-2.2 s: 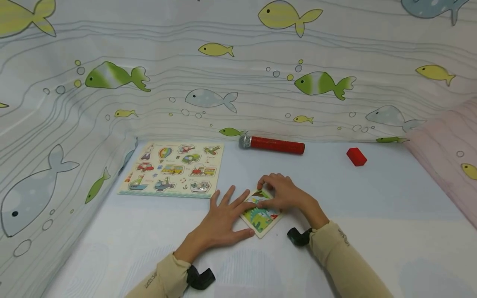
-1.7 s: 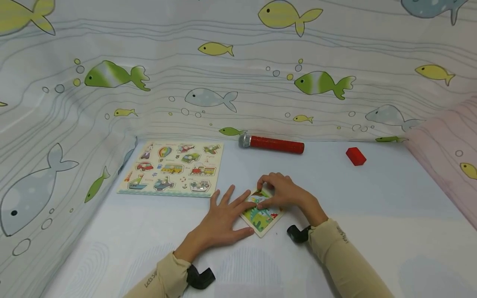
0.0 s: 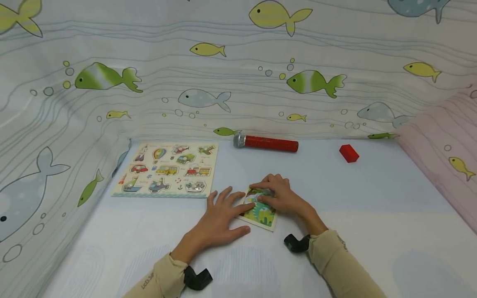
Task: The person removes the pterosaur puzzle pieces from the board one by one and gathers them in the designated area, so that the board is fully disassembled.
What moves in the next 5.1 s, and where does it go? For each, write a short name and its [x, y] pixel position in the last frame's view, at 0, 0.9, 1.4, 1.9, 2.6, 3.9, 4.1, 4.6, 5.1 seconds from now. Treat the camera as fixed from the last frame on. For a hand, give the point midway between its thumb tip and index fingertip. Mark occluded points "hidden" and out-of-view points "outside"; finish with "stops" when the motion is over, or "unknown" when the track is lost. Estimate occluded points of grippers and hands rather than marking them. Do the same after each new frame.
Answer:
green and brown corner jigsaw piece: [253, 195] [253, 197] [253, 194] [255, 192] [296, 175] stops
right hand: [250, 195] [249, 195] [248, 194] [251, 187] [293, 171] [295, 172] [292, 175] stops

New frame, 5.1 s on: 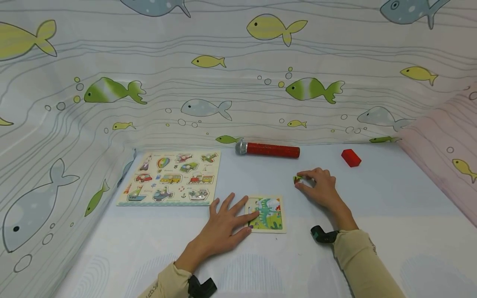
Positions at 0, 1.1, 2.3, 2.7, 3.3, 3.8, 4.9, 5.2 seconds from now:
right hand: [295, 181] [296, 173] [296, 169] [278, 183] [258, 205] stops

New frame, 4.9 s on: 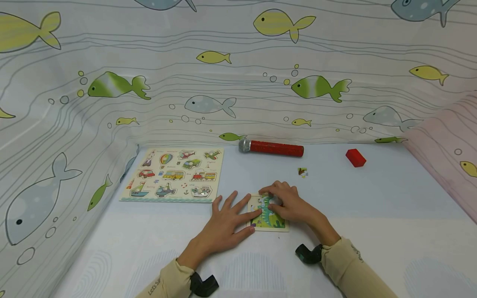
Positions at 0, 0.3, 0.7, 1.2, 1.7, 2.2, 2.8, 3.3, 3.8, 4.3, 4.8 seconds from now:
teal and white jigsaw piece: [266, 201] [266, 201] [267, 201] [267, 201] [267, 198] [285, 186] [310, 178] [317, 175] [317, 172] stops
right hand: [260, 202] [262, 202] [264, 200] [262, 200] [262, 196] [283, 183] [310, 175] [316, 172] [317, 169] [318, 167] [315, 171]

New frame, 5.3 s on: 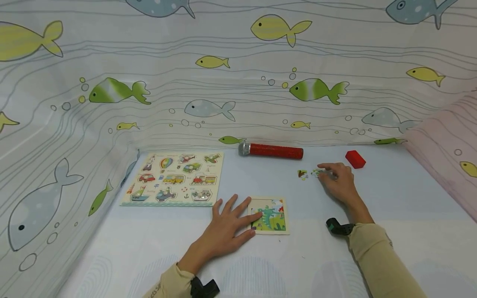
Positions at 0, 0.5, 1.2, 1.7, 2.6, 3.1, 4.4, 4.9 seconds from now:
pale blue and red corner jigsaw piece: [279, 204] [279, 204] [279, 204] [279, 204] [278, 205] [279, 205] [284, 194] [326, 177]
right hand: [317, 170] [305, 174] [271, 209] [269, 211] [269, 212] [268, 212] [280, 191] [323, 172]

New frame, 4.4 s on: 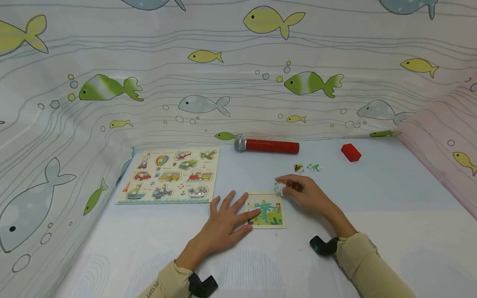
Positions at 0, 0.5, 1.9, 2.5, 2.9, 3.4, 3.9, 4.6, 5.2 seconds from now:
pale blue and red corner jigsaw piece: [280, 189] [322, 171] [329, 167] stops
right hand: [276, 186] [319, 166] [329, 163] [327, 167] [329, 164] [324, 163] [278, 182] [253, 207] [253, 208]

